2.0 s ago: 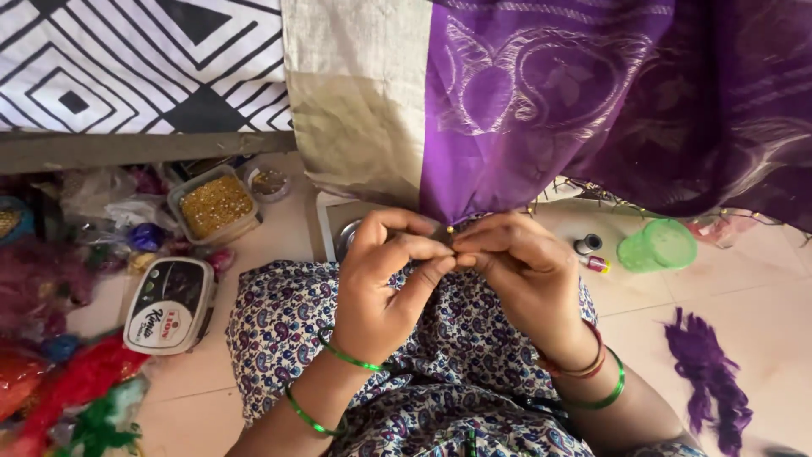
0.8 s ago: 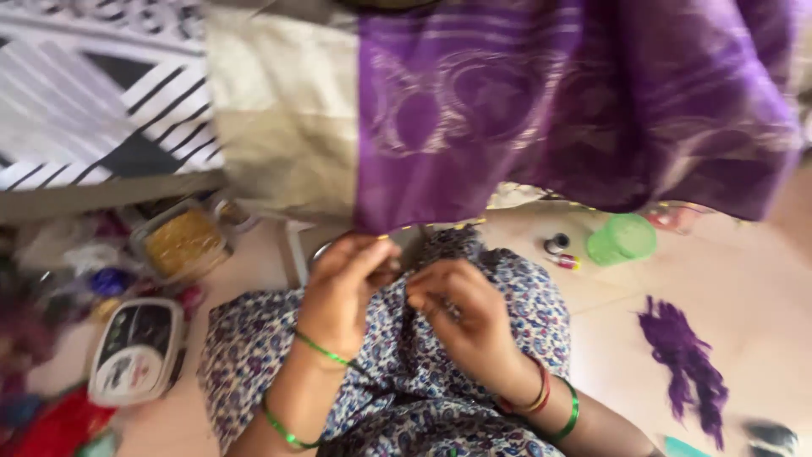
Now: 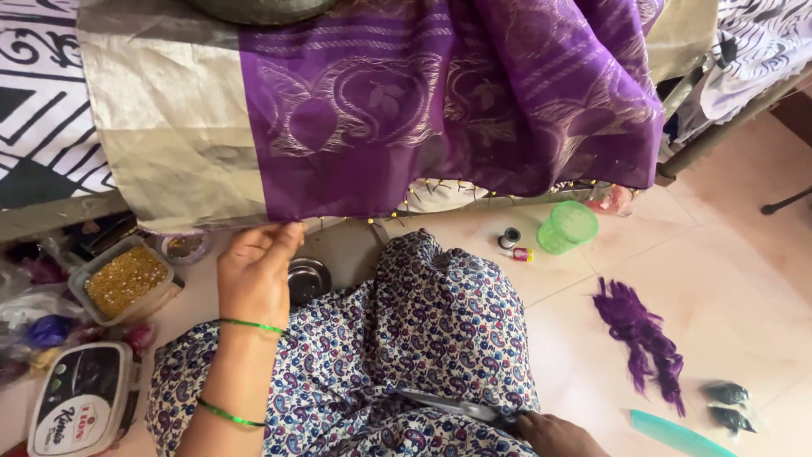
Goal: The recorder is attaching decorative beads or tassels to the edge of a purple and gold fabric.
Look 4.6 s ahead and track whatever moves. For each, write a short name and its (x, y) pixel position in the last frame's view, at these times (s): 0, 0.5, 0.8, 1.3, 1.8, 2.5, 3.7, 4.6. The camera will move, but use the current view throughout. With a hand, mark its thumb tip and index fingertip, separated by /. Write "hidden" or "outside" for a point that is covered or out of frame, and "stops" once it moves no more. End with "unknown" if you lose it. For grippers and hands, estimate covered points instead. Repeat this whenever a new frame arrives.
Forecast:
purple and gold fabric: (387, 114) (387, 119) (386, 120) (384, 122) (373, 112) (367, 138) stops
black-handled scissors: (480, 413) (478, 359) (459, 341) (449, 320) (436, 302) (466, 373) (462, 403) (462, 403)
needle with thread: (302, 244) (306, 273) (299, 262) (302, 260) (301, 248) (302, 269) (404, 355) hidden
left hand: (291, 232)/(292, 230) (297, 240)/(302, 236) (290, 243)/(293, 241) (294, 238)/(302, 246) (301, 248)/(300, 246) (298, 267)/(301, 266) (404, 357)/(408, 352) (378, 351)/(377, 349)
right hand: (531, 434)/(515, 420) (501, 409)/(497, 394) (477, 395)/(476, 384) (465, 377)/(467, 367) (441, 364)/(453, 344) (494, 410)/(496, 385) (412, 361)/(407, 346) (322, 278)/(316, 270)

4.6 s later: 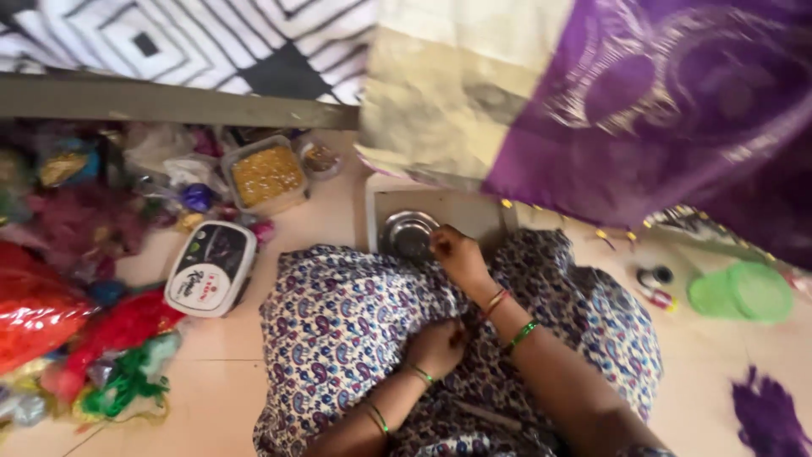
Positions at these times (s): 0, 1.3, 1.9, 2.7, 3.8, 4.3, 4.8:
purple and gold fabric: (622, 108) (622, 108) (622, 108) (622, 108) (622, 108) (622, 108) (739, 103)
left hand: (466, 338)/(463, 335) (455, 318)/(454, 311) (534, 362)/(536, 354) (506, 248)/(482, 236) (479, 308)/(467, 310) (461, 126)/(464, 153) outside
right hand: (435, 246)/(432, 236) (559, 315)/(558, 304) (595, 377)/(593, 369) (629, 424)/(623, 419) (594, 395)/(594, 389) outside outside

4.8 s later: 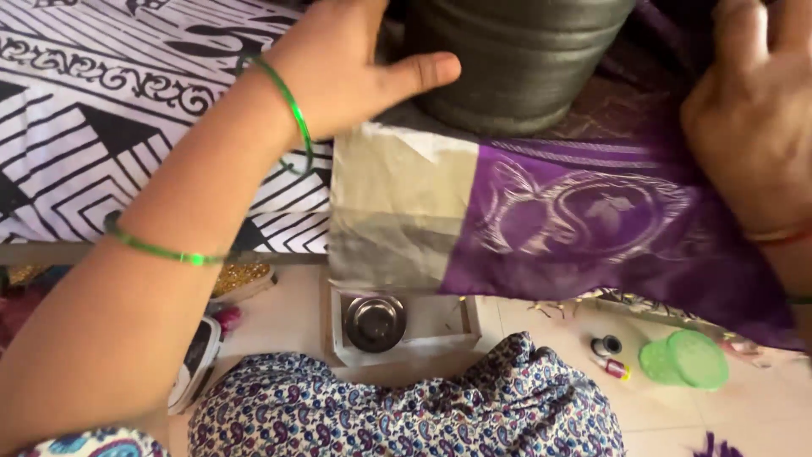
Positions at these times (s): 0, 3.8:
purple and gold fabric: (584, 203) (566, 183)
right hand: (753, 72)/(733, 27) (620, 403)/(623, 395)

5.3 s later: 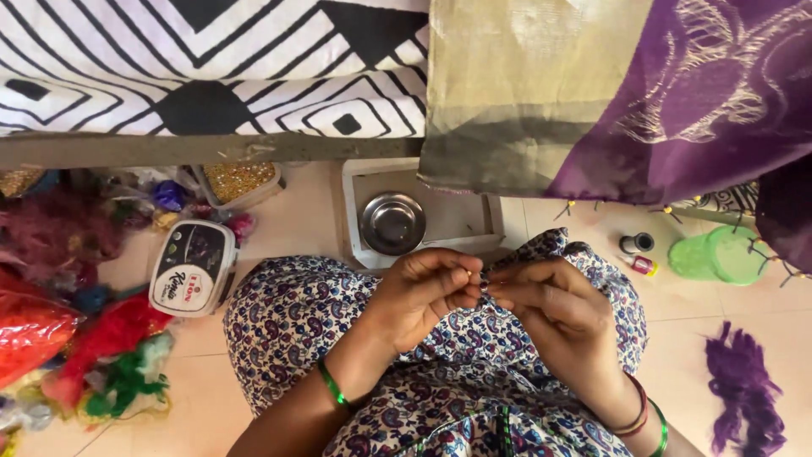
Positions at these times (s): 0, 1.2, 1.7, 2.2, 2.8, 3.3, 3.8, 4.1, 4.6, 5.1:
purple and gold fabric: (647, 102) (647, 102) (670, 108) (661, 105) (659, 100) (654, 96) (663, 88) (668, 94) (664, 108) (691, 122)
needle with thread: (483, 281) (568, 255) (569, 258) (548, 255) (548, 252) (552, 258) (589, 269) (527, 302) (510, 333) (542, 275)
left hand: (456, 272)/(471, 263) (540, 249)/(530, 222) (556, 262)/(559, 257) (538, 257)/(549, 253) (541, 253)/(549, 249) (524, 240)/(533, 239) (525, 242)/(533, 250) (516, 263)/(523, 250) (514, 242)/(522, 239) (514, 281)/(517, 268)
right hand: (509, 300)/(498, 288) (577, 267)/(571, 249) (576, 260)/(569, 247) (559, 260)/(553, 247) (557, 255)/(554, 242) (554, 265)/(575, 255) (597, 260)/(601, 265) (542, 306)/(538, 302) (515, 341)/(512, 341) (574, 295)/(561, 281)

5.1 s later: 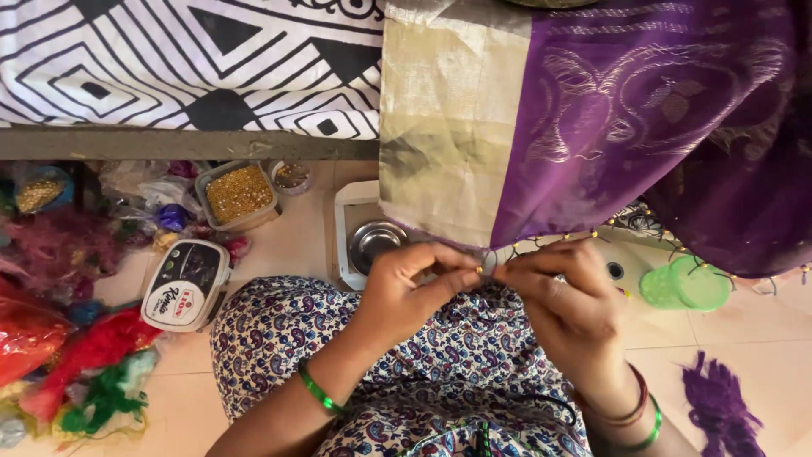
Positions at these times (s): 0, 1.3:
right hand: (516, 289)/(499, 271) (492, 294)/(479, 273)

